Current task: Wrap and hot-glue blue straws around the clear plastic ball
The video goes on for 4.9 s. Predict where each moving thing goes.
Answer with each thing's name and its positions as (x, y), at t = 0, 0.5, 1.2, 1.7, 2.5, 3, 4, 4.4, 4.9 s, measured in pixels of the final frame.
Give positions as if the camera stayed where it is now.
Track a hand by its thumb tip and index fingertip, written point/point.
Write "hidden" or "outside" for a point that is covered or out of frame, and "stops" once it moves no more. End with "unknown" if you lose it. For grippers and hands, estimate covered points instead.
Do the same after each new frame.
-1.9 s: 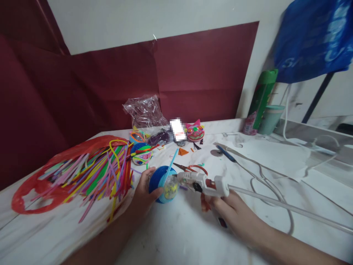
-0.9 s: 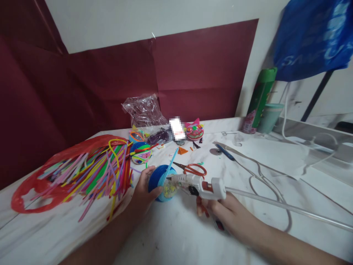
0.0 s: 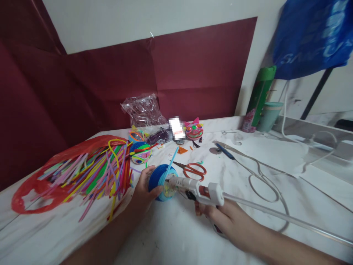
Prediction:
white hot glue gun: (197, 191) (200, 183) (199, 186) (198, 188) (200, 186) (201, 180) (202, 179) (202, 178) (206, 175)
right hand: (202, 204)/(201, 216) (205, 196)/(203, 208) (205, 199)/(201, 212) (204, 200)/(204, 213) (206, 201)/(203, 212) (207, 194)/(205, 205) (206, 193)/(208, 208) (207, 192)/(207, 207) (216, 186)/(216, 185)

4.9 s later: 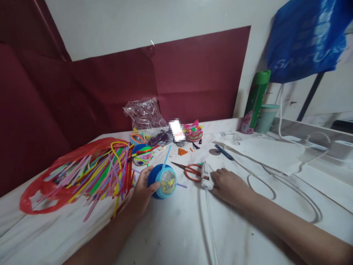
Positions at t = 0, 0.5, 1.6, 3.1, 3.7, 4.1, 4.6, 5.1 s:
left hand: (159, 181)/(153, 168) (167, 191)/(159, 170) (168, 190)/(160, 171) stops
right hand: (216, 186)/(215, 185) (185, 186)/(181, 185) (178, 185)/(178, 186) (180, 187)/(180, 187) stops

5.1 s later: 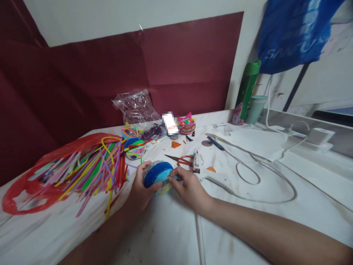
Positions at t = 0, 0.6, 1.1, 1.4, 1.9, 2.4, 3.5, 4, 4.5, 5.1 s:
clear plastic ball wrapped in blue straws: (159, 178) (158, 178) (158, 179) (159, 178) (159, 179) (158, 180) (154, 175) (148, 169) (150, 170) (153, 171)
white hot glue gun: (198, 163) (198, 163) (198, 163) (198, 163) (198, 163) (198, 163) (198, 163) (198, 163) (198, 163) (195, 154)
left hand: (161, 180)/(151, 164) (162, 180)/(151, 165) (161, 181)/(151, 164) (160, 182)/(151, 164) (162, 180)/(152, 165) (161, 181)/(151, 166) (146, 170)/(145, 161) (142, 174)/(140, 166) unknown
right hand: (171, 179)/(171, 181) (170, 181)/(170, 181) (170, 182)/(169, 185) (171, 179)/(170, 183) (170, 180)/(170, 185) (170, 180)/(170, 183) (181, 165)/(184, 168) (193, 147)/(191, 149) (208, 180)/(207, 174) (200, 166)/(193, 172)

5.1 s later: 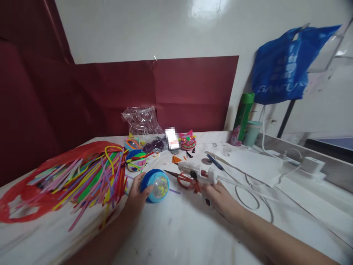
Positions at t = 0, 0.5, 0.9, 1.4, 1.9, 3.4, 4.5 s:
white hot glue gun: (200, 173) (191, 192) (191, 193) (193, 193) (193, 193) (194, 195) (197, 193)
left hand: (152, 183)/(146, 173) (157, 187)/(151, 175) stops
right hand: (203, 185)/(195, 190) (195, 206)/(189, 215) (196, 207)/(191, 216) (196, 207)/(192, 217) (198, 207)/(192, 219) (198, 208)/(194, 220) (200, 207)/(197, 219)

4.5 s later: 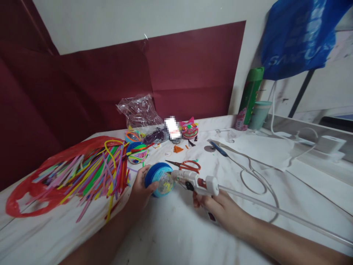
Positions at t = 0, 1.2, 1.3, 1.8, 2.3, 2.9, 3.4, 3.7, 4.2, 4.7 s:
white hot glue gun: (195, 183) (196, 182) (195, 182) (194, 184) (192, 186) (194, 185) (193, 184) (192, 186) (210, 166) (209, 167)
left hand: (157, 180)/(150, 167) (157, 180)/(150, 167) (157, 179)/(150, 167) (157, 180)/(151, 167) (159, 180)/(151, 167) (159, 180)/(151, 167) (158, 180)/(151, 167) (159, 180)/(151, 166) (151, 176)/(147, 166) (154, 179)/(149, 167)
right hand: (200, 196)/(197, 208) (202, 194)/(198, 206) (201, 195)/(197, 206) (200, 199)/(196, 210) (198, 200)/(195, 211) (200, 200)/(197, 211) (199, 199)/(196, 210) (198, 200)/(195, 211) (215, 175)/(216, 177) unknown

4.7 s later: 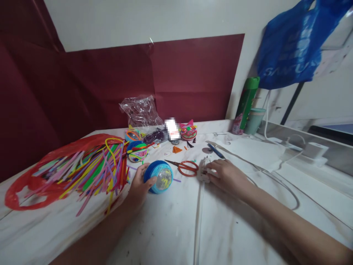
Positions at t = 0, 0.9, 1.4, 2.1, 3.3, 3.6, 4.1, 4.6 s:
left hand: (155, 176)/(150, 165) (162, 183)/(154, 166) (163, 184)/(155, 166) (162, 181)/(153, 167) (162, 180)/(154, 168) (160, 178)/(153, 167) (157, 178)/(152, 168) (151, 174)/(147, 167)

